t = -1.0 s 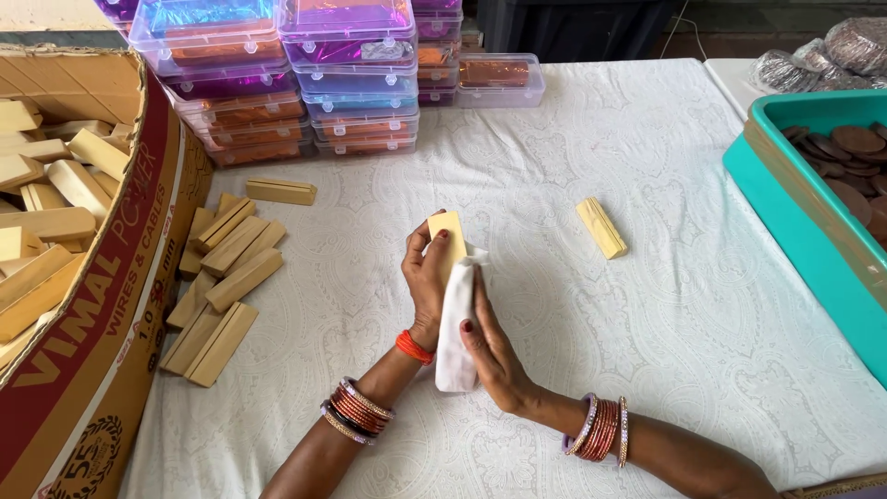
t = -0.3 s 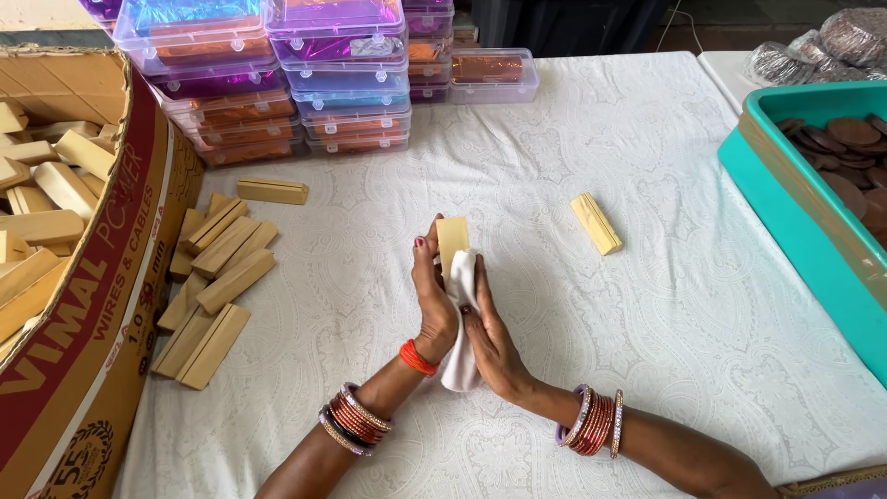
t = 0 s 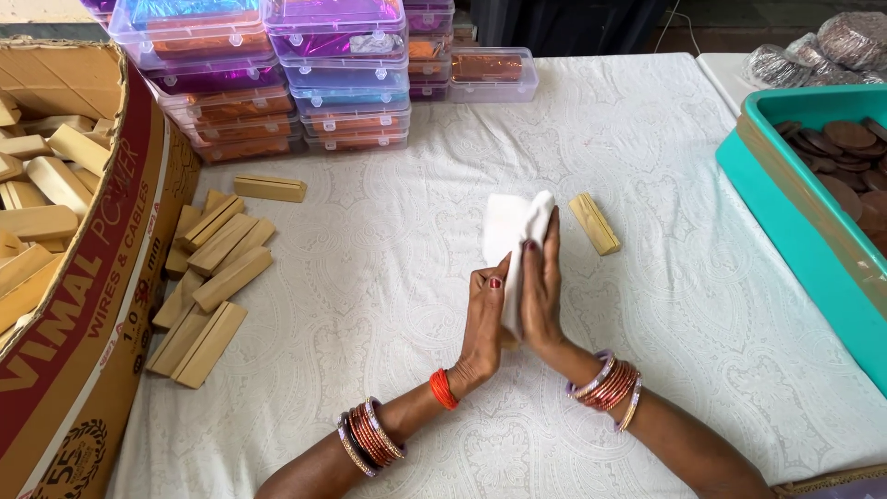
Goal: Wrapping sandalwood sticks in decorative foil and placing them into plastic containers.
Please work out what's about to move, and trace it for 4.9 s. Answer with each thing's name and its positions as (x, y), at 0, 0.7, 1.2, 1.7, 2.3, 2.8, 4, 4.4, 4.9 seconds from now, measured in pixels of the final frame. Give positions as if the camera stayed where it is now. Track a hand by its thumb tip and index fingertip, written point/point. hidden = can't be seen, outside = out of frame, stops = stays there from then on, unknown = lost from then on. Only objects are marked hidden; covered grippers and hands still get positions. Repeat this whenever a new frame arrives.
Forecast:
pale wooden stick: (509, 308) (504, 300) (459, 259) (449, 250) (464, 261) hidden hidden (466, 248) (524, 300)
white cloth: (514, 249) (510, 259) (461, 308) (454, 323) (470, 313) (523, 251) (516, 263) (467, 310) (525, 226)
left hand: (496, 281)/(511, 252) (493, 279)/(500, 258) (460, 250)/(457, 233) (441, 243)/(442, 225) (461, 251)/(462, 234) (500, 278)/(512, 252) (493, 264)/(501, 231) (433, 238)/(452, 207) (545, 327)/(536, 255)
right hand: (527, 253)/(551, 213) (523, 258)/(533, 218) (480, 301)/(486, 250) (477, 309)/(486, 263) (495, 300)/(495, 261) (540, 259)/(556, 219) (527, 258)/(550, 218) (471, 308)/(487, 260) (554, 216)/(558, 197)

